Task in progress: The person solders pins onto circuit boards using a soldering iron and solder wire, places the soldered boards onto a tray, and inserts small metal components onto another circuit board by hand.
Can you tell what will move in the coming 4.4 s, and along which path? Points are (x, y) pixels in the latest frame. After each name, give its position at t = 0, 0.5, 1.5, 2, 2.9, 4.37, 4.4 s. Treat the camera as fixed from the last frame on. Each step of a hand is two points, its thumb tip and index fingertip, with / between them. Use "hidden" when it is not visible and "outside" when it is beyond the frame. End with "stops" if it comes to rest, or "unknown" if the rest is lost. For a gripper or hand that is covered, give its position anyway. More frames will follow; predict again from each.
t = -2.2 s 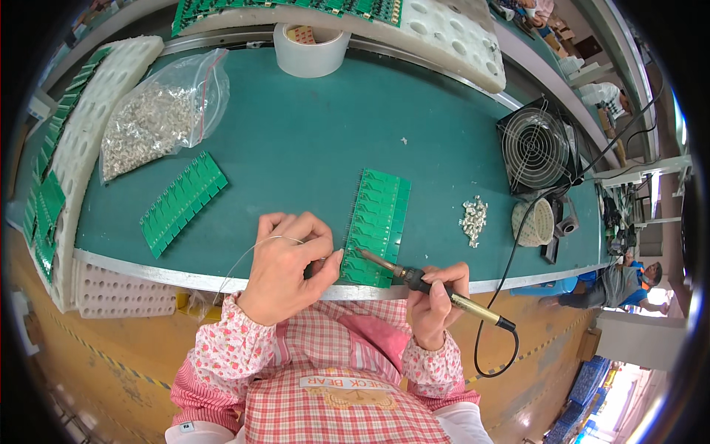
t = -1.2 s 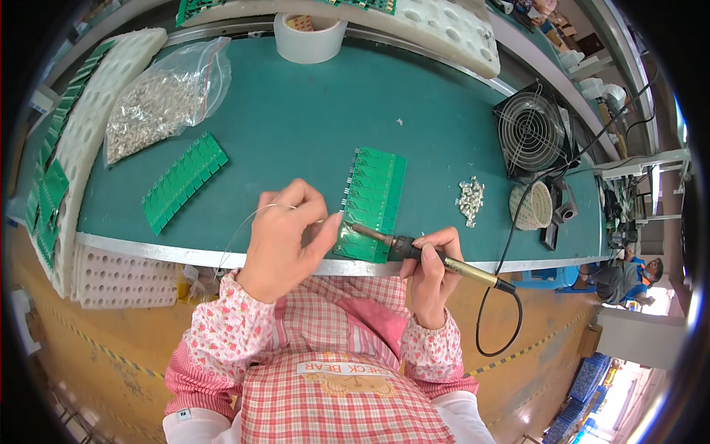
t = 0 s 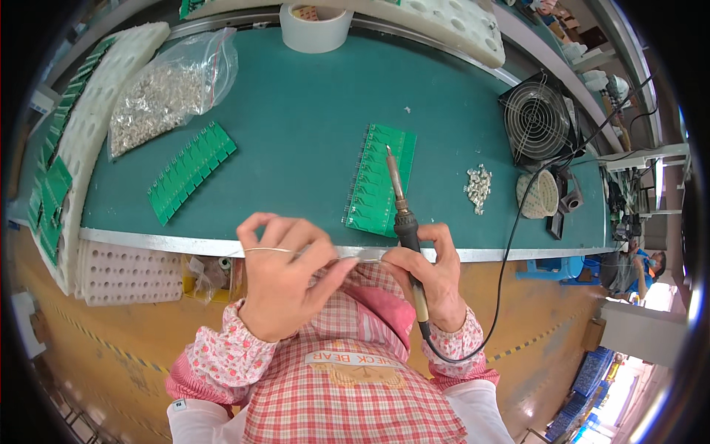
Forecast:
soldering iron: (409, 239) (461, 242) (433, 251) (432, 245) (433, 244) (435, 256) (434, 256)
solder wire: (272, 249) (254, 213) (262, 210) stops
left hand: (344, 268)/(327, 265) (315, 224)/(307, 227) (324, 231)/(314, 233) (327, 228)/(315, 231) (328, 225)/(317, 228) (326, 229)/(315, 234) (326, 229)/(314, 235)
right hand: (383, 268)/(387, 254) (437, 237)/(442, 227) (427, 246)/(427, 240) (432, 238)/(430, 236) (434, 240)/(431, 235) (437, 251)/(434, 247) (436, 252)/(434, 247)

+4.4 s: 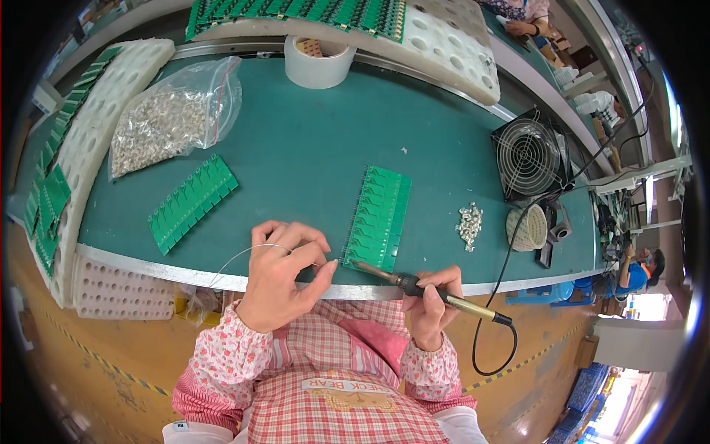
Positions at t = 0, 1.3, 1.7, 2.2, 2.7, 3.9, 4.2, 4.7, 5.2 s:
soldering iron: (427, 291) (424, 291) (425, 291) (422, 287) (422, 286) (465, 219) (481, 253) (481, 260) (481, 262)
solder wire: (267, 244) (272, 247) (272, 247) (274, 246) (276, 245) (282, 226) (318, 222) (289, 214) (289, 214)
green circuit board panel: (377, 221) (377, 221) (377, 221) (377, 221) (377, 221) (399, 206) (406, 224) (381, 238) (379, 240)
left hand: (325, 265)/(313, 271) (328, 270)/(316, 275) (326, 270)/(314, 274) (328, 269)/(316, 274) (330, 267)/(319, 271) (310, 234)/(331, 258) (354, 246)/(356, 239) (320, 247)/(329, 234) (321, 246)/(330, 231)
right hand: (429, 287)/(426, 283) (425, 286)/(422, 283) (423, 288)/(421, 284) (422, 285)/(421, 282) (424, 284)/(421, 282) (436, 202)/(462, 178) (445, 232)/(476, 214) (450, 255)/(469, 237) (447, 256)/(468, 241)

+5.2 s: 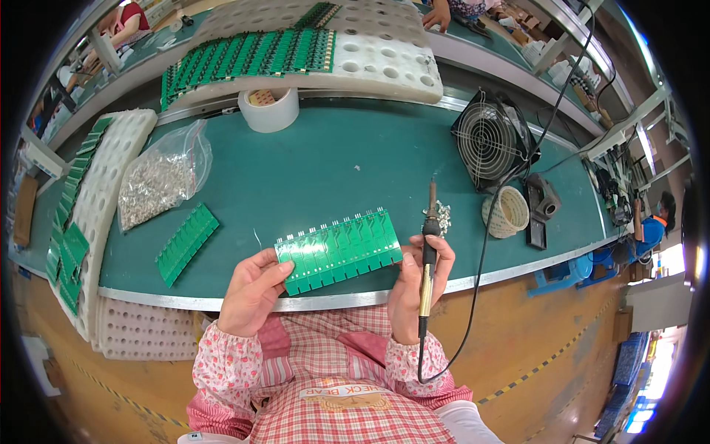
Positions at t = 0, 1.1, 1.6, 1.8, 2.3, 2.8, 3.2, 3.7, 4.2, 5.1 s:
soldering iron: (429, 253) (428, 255) (425, 258) (416, 257) (546, 284) (554, 225) (555, 219) stops
solder wire: (259, 241) (261, 238) (158, 277) (130, 289) hidden hidden hidden hidden hidden hidden
green circuit board panel: (339, 252) (341, 252) (244, 241) (190, 252) (192, 249) (187, 250) (195, 242) (147, 280) (76, 230) (77, 238)
green circuit board panel: (186, 244) (186, 244) (186, 244) (186, 244) (186, 244) (179, 243) (182, 237) (131, 278) hidden hidden
left hand: (287, 264)/(297, 251) (293, 262)/(297, 254) (209, 273)/(208, 271) (163, 280)/(164, 279) (168, 271)/(151, 274) (162, 272)/(150, 267) (170, 266)/(157, 262) (127, 302)/(124, 302) (70, 241)/(74, 246) (102, 237)/(92, 227)
right hand: (410, 255)/(430, 238) (414, 257)/(428, 238) (412, 261)/(428, 238) (404, 260)/(418, 236) (546, 273)/(549, 263) (556, 216)/(551, 210) (543, 250)/(541, 240) (403, 251)/(402, 245) (400, 248)/(401, 243) (397, 248)/(398, 243)

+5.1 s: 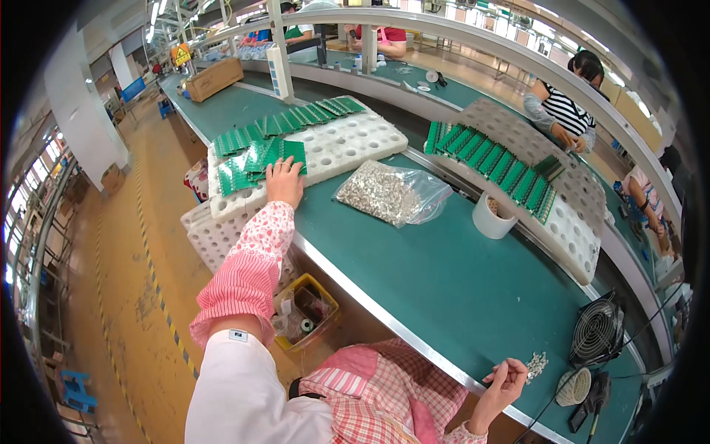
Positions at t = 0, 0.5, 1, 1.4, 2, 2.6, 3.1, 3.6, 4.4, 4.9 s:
solder wire: hidden hidden hidden (447, 242) (469, 266) (453, 326) (485, 266) (519, 288) (472, 281) (467, 280)
green circuit board panel: (280, 155) (285, 150) (290, 148) stops
green circuit board panel with connectors: (543, 203) (543, 203) (543, 203) (543, 203) (543, 209) (501, 329) (494, 328) (489, 325) (483, 325) (479, 318)
left hand: (301, 178)/(300, 164) (294, 168)/(291, 160) (294, 167)/(289, 156) (490, 276)/(487, 277) (502, 270)/(488, 299) (466, 357)/(466, 350) (499, 288)/(489, 281) (504, 312)/(506, 304) (501, 317)/(500, 311) (500, 312)/(499, 311)
right hand: (505, 365)/(508, 362) (505, 366)/(507, 364) (498, 367)/(501, 366) (514, 331)/(518, 328) (544, 242)/(549, 216) (482, 364)/(493, 359) (472, 352)/(501, 349) (537, 359)/(550, 359) (516, 328)/(520, 323) (514, 326)/(517, 325)

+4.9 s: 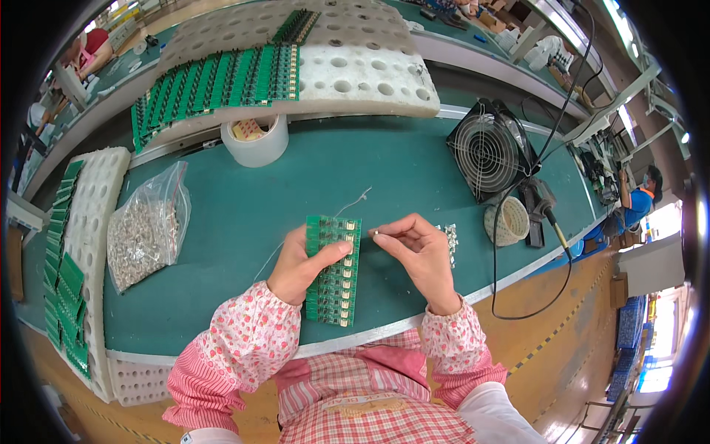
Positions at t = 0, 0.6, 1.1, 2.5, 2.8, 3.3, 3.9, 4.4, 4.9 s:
solder wire: (278, 248) (283, 244) (290, 239) (370, 242) (373, 251) (374, 249) (374, 241) (373, 214) (288, 230)
green circuit board panel with connectors: (332, 271) (339, 271) (341, 273) (306, 282) (308, 284) (308, 285) (306, 284) (316, 273) (343, 258)
small metal component: (373, 233) (362, 234) (362, 238) (370, 270) (372, 278) (373, 275) (375, 266) (379, 236) (372, 213)
small metal component: hidden hidden hidden hidden hidden hidden hidden (433, 249) (386, 254)
left hand: (348, 245)/(348, 237) (354, 253)/(347, 243) (356, 258)/(350, 247) (334, 286)/(353, 257) (336, 290)/(352, 264) (336, 290)/(353, 263) (338, 285)/(354, 259) (349, 263)/(360, 237) (359, 244)/(351, 222)
right hand: (380, 238)/(383, 232) (370, 236)/(366, 237) (369, 239)/(367, 240) (438, 246)/(442, 232) (441, 244)/(445, 232) (443, 244)/(446, 238) (454, 238)/(457, 233) (435, 254)/(442, 251) (393, 262)/(395, 255)

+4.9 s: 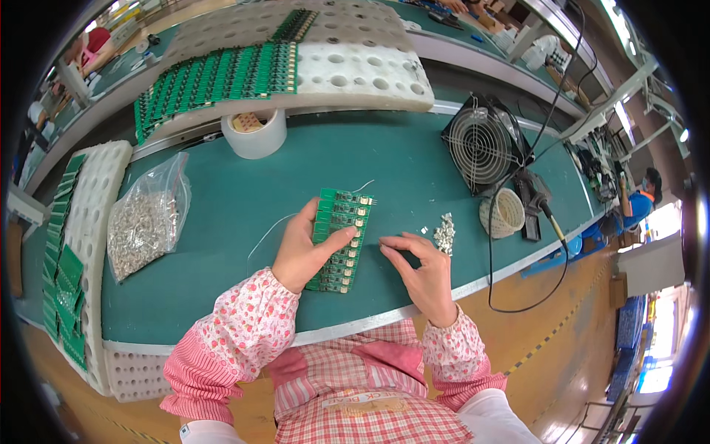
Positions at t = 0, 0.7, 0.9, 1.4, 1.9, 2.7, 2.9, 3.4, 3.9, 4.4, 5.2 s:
small metal component: (382, 242) (357, 212) (357, 217) hidden hidden hidden hidden hidden hidden hidden hidden
small metal component: (424, 230) (424, 230) (424, 230) (400, 227) (373, 224) (359, 221) hidden hidden hidden hidden hidden
small metal component: hidden hidden hidden hidden hidden hidden hidden hidden hidden (401, 214) (359, 222)
left hand: (354, 231)/(347, 210) (349, 233)/(339, 210) (355, 241)/(342, 219) (345, 228)/(336, 215) (350, 230)/(344, 220) (356, 242)/(355, 226) (340, 222)/(334, 211) (346, 227)/(341, 216) (350, 228)/(345, 215) (350, 229)/(346, 215) (354, 236)/(350, 224)
right hand: (388, 251)/(390, 243) (364, 213)/(356, 216) (364, 218)/(359, 219) (418, 233)/(427, 220) (385, 227)/(383, 224) (361, 226)/(362, 224) (427, 246)/(445, 233) (436, 225)/(440, 218) (424, 210)/(428, 205) (409, 221)/(413, 213) (367, 225)/(362, 227)

